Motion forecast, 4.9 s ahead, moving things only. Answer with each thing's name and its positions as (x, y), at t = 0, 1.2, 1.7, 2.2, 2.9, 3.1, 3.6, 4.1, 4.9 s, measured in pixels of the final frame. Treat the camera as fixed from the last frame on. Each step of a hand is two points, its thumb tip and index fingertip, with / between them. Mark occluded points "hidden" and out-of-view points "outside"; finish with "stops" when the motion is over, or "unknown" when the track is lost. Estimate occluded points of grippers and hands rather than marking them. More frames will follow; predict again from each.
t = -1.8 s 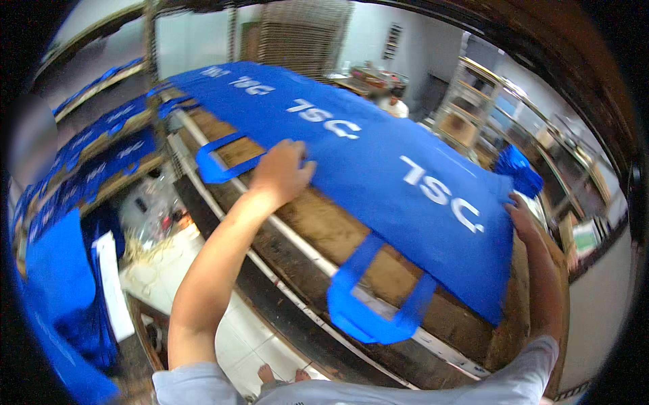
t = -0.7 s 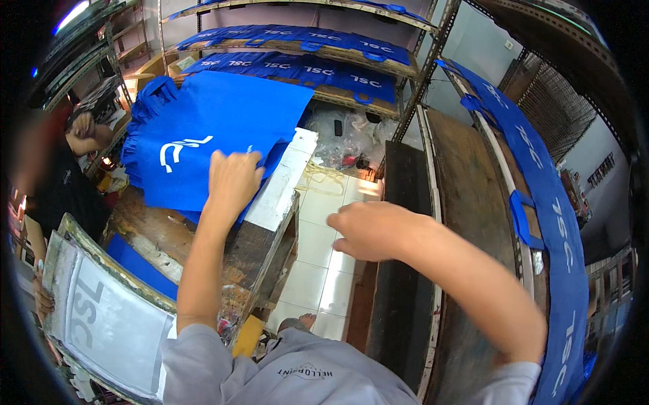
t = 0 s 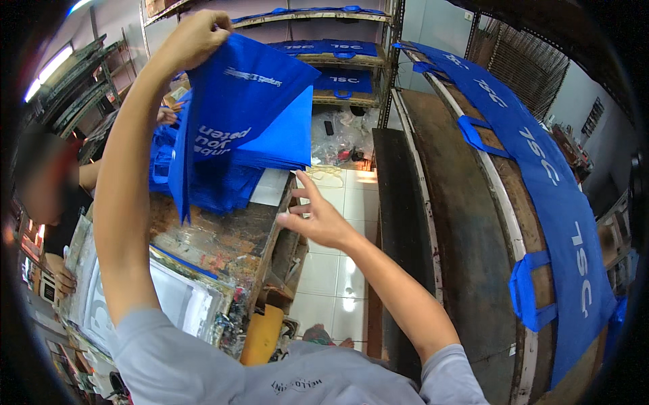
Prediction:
blue tote bag with white DSL logo: (235, 109) (331, 114) (494, 233) hidden hidden hidden (560, 388) (547, 390) (564, 392)
left hand: (232, 28)/(230, 26) (141, 160)/(152, 147) (325, 179)/(348, 189) (360, 182)/(381, 177) (599, 323)/(601, 324) unknown
right hand: (277, 213)/(299, 168) outside (557, 51)/(521, 33) unknown

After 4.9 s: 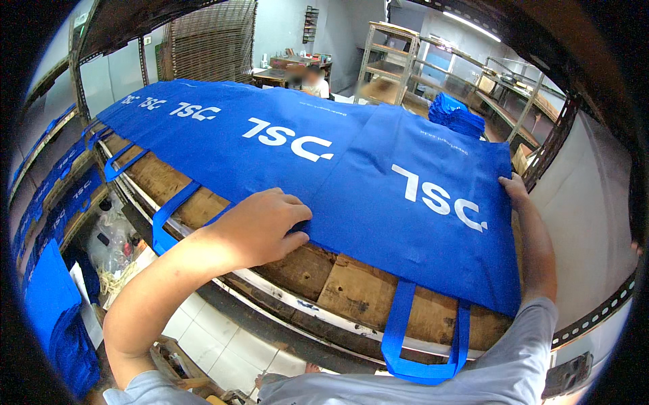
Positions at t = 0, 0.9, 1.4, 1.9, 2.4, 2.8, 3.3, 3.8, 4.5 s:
blue tote bag with white DSL logo: (426, 206) (304, 197) (304, 197) hidden hidden hidden hidden hidden hidden
blue tote bag with white DSL logo: hidden hidden hidden hidden hidden hidden (35, 232) (57, 181) (105, 205)
left hand: (303, 239)/(307, 217) (164, 309)/(157, 277) (125, 315)/(119, 306) (87, 350)/(82, 351) (54, 311)/(47, 313) unknown
right hand: (498, 176)/(496, 173) (242, 139)/(225, 101) (52, 252)/(48, 249) (182, 292)/(185, 291) (160, 286)/(161, 284) (117, 286)/(118, 287) (50, 237)/(46, 215) (70, 167)/(71, 160) (116, 183)/(120, 184)

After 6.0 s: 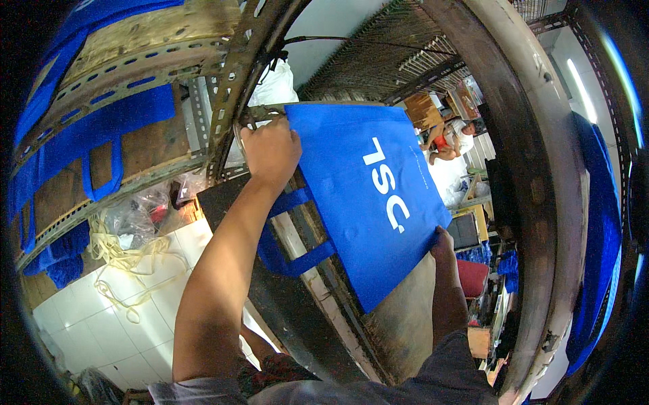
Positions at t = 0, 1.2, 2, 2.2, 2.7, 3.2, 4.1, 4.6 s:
blue tote bag with white DSL logo: (367, 192) (374, 191) (382, 197) stops
left hand: (290, 132)/(284, 134) (303, 145)/(299, 132) (265, 324)/(255, 314) outside unknown
right hand: (436, 224)/(431, 219) (439, 225)/(440, 225) (396, 233)/(400, 216) (262, 314)/(248, 287) (210, 394)/(208, 393) (269, 350)/(270, 347) (255, 363)/(258, 361) outside

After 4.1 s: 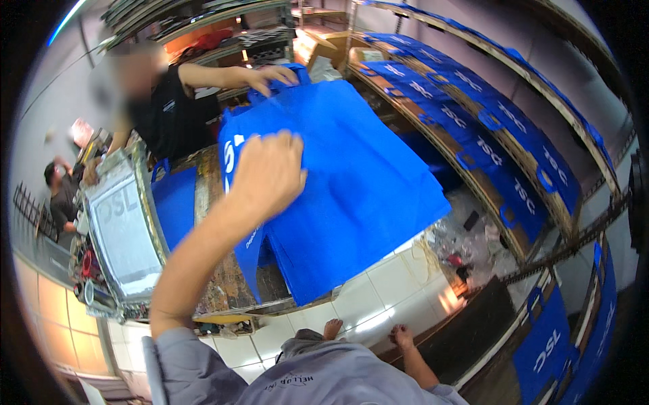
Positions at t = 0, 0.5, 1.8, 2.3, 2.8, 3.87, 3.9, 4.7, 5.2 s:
blue tote bag with white DSL logo: (269, 187) (430, 182) (483, 366) outside outside outside stops
left hand: (294, 171)/(297, 143) (541, 31)/(530, 38) (559, 323)/(553, 322) (467, 346)/(462, 341) (522, 349)/(526, 344) (522, 349)/(524, 344) (522, 349)/(524, 343) (510, 350)/(516, 340) (468, 367)/(475, 348)
right hand: (395, 323)/(393, 327) (374, 358)/(414, 297) outside outside outside outside outside outside outside

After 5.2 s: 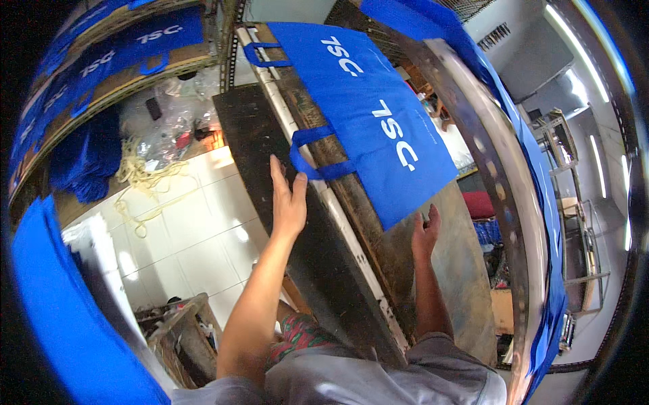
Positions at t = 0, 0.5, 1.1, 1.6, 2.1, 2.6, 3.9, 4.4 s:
blue tote bag with white DSL logo: hidden outside outside outside outside outside (383, 316) (424, 286)
left hand: (301, 176)/(276, 159) (340, 385)/(324, 365) outside unknown
right hand: (419, 214)/(433, 205) (403, 201)/(409, 194) (397, 190)/(397, 185) (397, 199)/(398, 192) (395, 208)/(397, 198) outside (434, 330)/(432, 318) (474, 296)/(470, 290)

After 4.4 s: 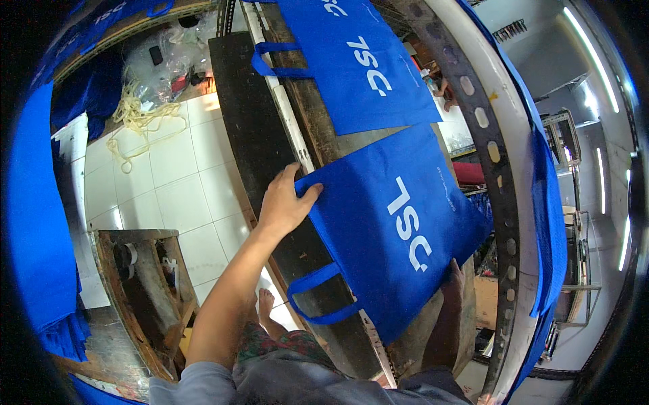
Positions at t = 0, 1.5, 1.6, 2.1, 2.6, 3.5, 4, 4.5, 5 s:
blue tote bag with white DSL logo: (390, 228) (407, 178) (408, 178) (410, 181) (410, 187) stops
left hand: (314, 183)/(298, 167) (334, 107)/(334, 104) (334, 106)/(334, 105) (341, 109)/(333, 96) (258, 312)/(254, 309) (259, 359)/(250, 348) (259, 382)/(247, 371) (257, 380)/(245, 369) (261, 378)/(251, 368)
right hand: (453, 259)/(449, 252) (457, 214)/(455, 215) (456, 213)/(454, 215) (457, 227)/(461, 227) (441, 235)/(453, 234) (410, 267)/(421, 257) (405, 273)/(413, 262) (407, 281)/(418, 275) (405, 281)/(412, 276)

